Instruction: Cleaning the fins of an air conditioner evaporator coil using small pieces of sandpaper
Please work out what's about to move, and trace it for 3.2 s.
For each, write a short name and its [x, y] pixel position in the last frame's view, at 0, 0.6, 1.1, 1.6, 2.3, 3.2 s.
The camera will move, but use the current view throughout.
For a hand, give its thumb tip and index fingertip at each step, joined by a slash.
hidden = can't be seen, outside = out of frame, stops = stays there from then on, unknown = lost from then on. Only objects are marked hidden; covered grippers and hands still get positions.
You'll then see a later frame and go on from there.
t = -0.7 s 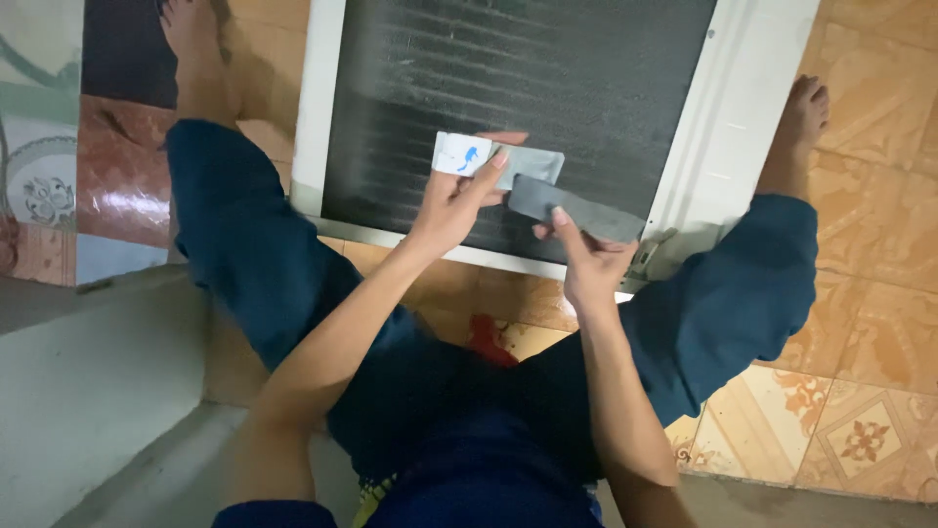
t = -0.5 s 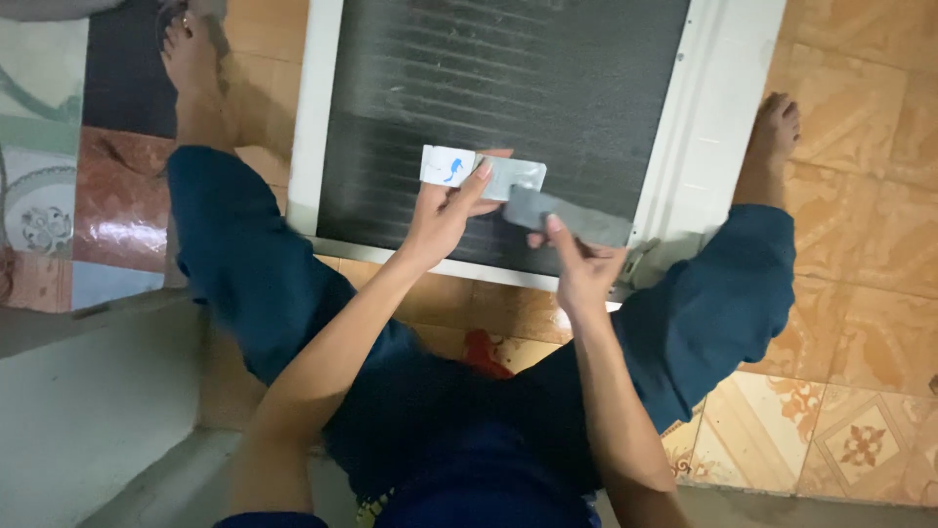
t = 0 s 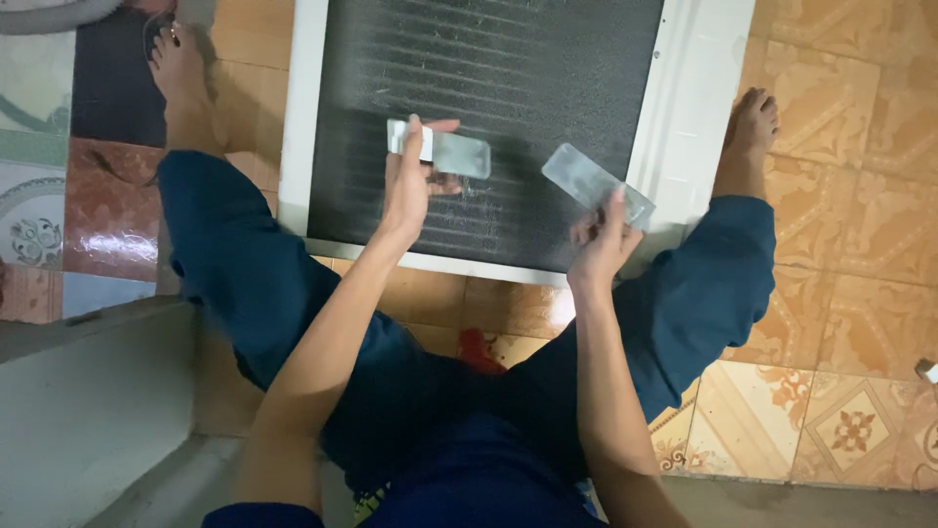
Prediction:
pale sandpaper strip with white and blue label: [440, 150] [485, 131] [521, 154] [525, 172] [487, 138] [491, 150]
dark gray sandpaper strip: [596, 186] [614, 195] [545, 190] [578, 181] [568, 181] [558, 172]
left hand: [414, 118]/[454, 122] [489, 176]/[472, 140] [512, 185]/[499, 167] [508, 199]/[506, 179] [471, 165]/[466, 123] [494, 192]/[453, 128]
right hand: [628, 187]/[603, 213] [583, 203]/[592, 195] [538, 196]/[535, 214] [568, 185]/[563, 209] [552, 203]/[592, 177] [539, 191]/[580, 172]

